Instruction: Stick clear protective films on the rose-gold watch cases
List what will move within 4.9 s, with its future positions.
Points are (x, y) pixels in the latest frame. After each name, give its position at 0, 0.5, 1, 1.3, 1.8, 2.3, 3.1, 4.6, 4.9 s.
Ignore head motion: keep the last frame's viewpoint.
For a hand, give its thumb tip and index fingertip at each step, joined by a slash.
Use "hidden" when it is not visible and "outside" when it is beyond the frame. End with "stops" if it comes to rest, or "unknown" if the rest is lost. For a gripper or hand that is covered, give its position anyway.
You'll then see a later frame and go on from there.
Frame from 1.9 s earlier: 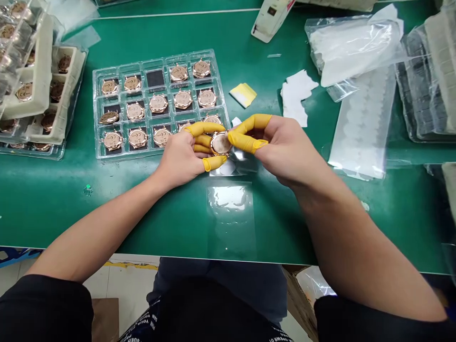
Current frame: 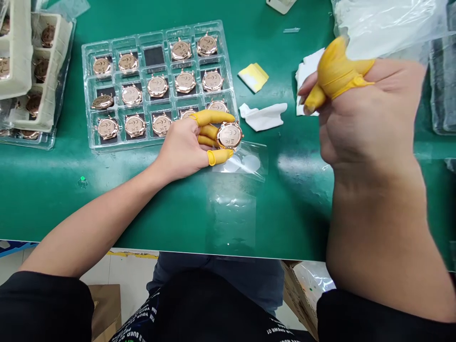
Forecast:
rose-gold watch case: (229, 135) (230, 134) (229, 137) (205, 55) (174, 54) (150, 53) stops
rose-gold watch case: (128, 63) (128, 63) (128, 63) (128, 63) (128, 63) (221, 115) (225, 133) (222, 131) (230, 141)
small white wiping cloth: (263, 116) (263, 116) (263, 116) (263, 116) hidden hidden (273, 110) (251, 132) (287, 108)
clear protective film sheet: (241, 161) (235, 176) (233, 175) (234, 168) (235, 169) (241, 159) (242, 160) (232, 162) (245, 157)
left hand: (231, 158)/(234, 123) (230, 160)/(234, 124) (229, 160)/(235, 126) (232, 158)/(233, 130) (222, 157)/(225, 146) (235, 156)/(233, 122) (228, 157)/(226, 123) (231, 156)/(226, 121) (232, 159)/(232, 127)
right hand: (297, 64)/(304, 93) (214, 143)/(228, 137) (237, 122)/(231, 130) (199, 50)/(206, 46) (134, 68)/(136, 60) (196, 119)/(219, 79) (266, 114)/(274, 115) (236, 124)/(229, 120) (257, 131)/(251, 112)

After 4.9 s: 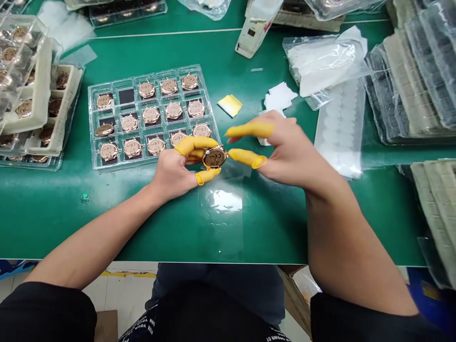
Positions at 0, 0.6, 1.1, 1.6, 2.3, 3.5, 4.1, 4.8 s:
clear protective film sheet: (228, 171) (236, 167) (236, 161) (221, 173) (219, 176) (216, 184) (221, 184) (222, 180)
left hand: (217, 173)/(215, 147) (224, 181)/(219, 153) (219, 174)/(214, 145) (217, 170)/(210, 142) (218, 170)/(213, 142) (221, 172)/(212, 145) (217, 171)/(213, 143) (215, 172)/(215, 145)
right hand: (236, 149)/(229, 135) (233, 143)/(227, 142) (241, 127)/(241, 129) (215, 144)/(217, 151) (213, 143)/(218, 150) (198, 160)/(211, 154) (213, 141)/(219, 156) (212, 156)/(216, 158)

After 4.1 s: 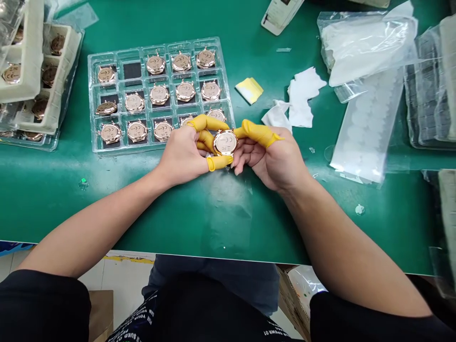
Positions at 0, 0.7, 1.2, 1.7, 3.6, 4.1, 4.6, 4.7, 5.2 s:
rose-gold watch case: (225, 143) (226, 143) (230, 146) (139, 73) (127, 68) stops
rose-gold watch case: (106, 74) (106, 74) (106, 74) (106, 74) (216, 141) (218, 141) (218, 142) (218, 139) (219, 145)
clear protective film sheet: (232, 178) (233, 174) (236, 169) (233, 156) (244, 152) stops
left hand: (229, 163)/(227, 132) (226, 164)/(229, 133) (227, 165)/(232, 133) (218, 157)/(231, 147) (230, 167)/(228, 132) stops
right hand: (233, 126)/(234, 146) (228, 145)/(229, 148) (228, 137)/(232, 128) (129, 63)/(129, 59) unknown

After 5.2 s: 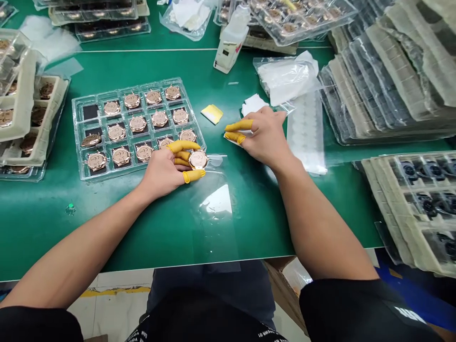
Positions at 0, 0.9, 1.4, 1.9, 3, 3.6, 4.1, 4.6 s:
small white wiping cloth: (234, 140) (217, 150) (210, 155) (222, 149) stops
clear protective film sheet: (213, 164) (209, 173) (208, 177) (217, 167) (216, 179) (213, 178) (214, 173) (215, 183)
right hand: (221, 136)/(225, 133) (200, 153)/(201, 153) (197, 152)/(198, 152) (215, 155)/(214, 141) (195, 162)/(202, 158) (195, 159)/(202, 158) (227, 130)/(223, 140) (199, 154)/(203, 150)

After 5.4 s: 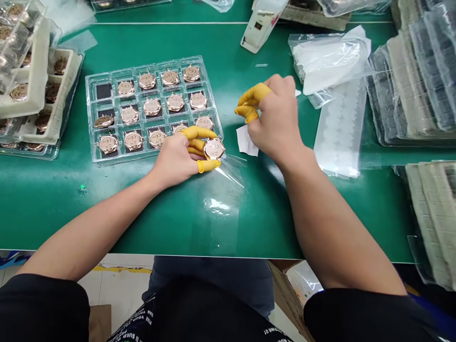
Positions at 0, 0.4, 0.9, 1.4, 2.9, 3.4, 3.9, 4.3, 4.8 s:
rose-gold watch case: (214, 149) (212, 149) (211, 145) (211, 145) (100, 98) stops
yellow and white scraper pad: (241, 106) (220, 149) (234, 140) (217, 126) (259, 76) stops
clear protective film sheet: (229, 172) (225, 165) (227, 159) (225, 166) hidden (217, 142) (217, 139) (216, 128) (216, 137)
right hand: (241, 112)/(237, 112) (220, 143)/(213, 150) (232, 135)/(226, 134) (222, 127)/(216, 121) (101, 121)/(102, 110) (236, 129)/(228, 112) (229, 143)/(226, 136) (235, 133)/(235, 121) (233, 143)/(231, 127)

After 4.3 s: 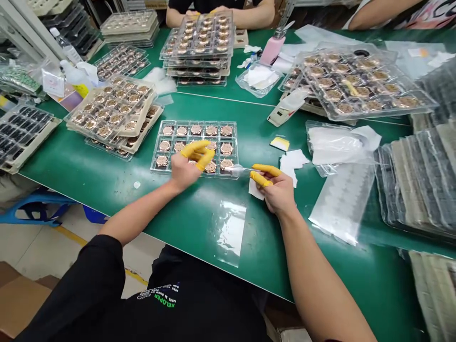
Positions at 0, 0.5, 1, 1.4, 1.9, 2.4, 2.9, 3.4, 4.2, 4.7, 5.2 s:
clear plastic tray of watch cases: (195, 147) (198, 146) (206, 149) (219, 85) outside (370, 38) (371, 74) stops
clear plastic tray of watch cases: (110, 106) (110, 106) (110, 106) (110, 106) (110, 106) (110, 106) (110, 106) (112, 117) (114, 137) (167, 177) (196, 153)
small white wiping cloth: (256, 188) (256, 188) (256, 188) (256, 188) (256, 188) (256, 188) (256, 188) (256, 188) (256, 188) (295, 177) (299, 166)
clear protective film sheet: (237, 169) (235, 175) (232, 176) (234, 168) (240, 165) (234, 164) (235, 165) (232, 167) (243, 172) (274, 178) (259, 193)
left hand: (209, 156)/(206, 148) (163, 167)/(159, 161) (178, 168)/(175, 159) (189, 112)/(186, 99) (352, 14)/(342, 19) unknown
right hand: (248, 176)/(252, 168) (246, 182)/(248, 171) (244, 182)/(242, 172) (247, 175)/(242, 167) (248, 171)/(242, 164) (250, 172)/(249, 166) (248, 171)/(245, 163) (243, 166)/(241, 164) (257, 176)/(254, 167) (291, 168)/(290, 168) (268, 195)/(269, 184)

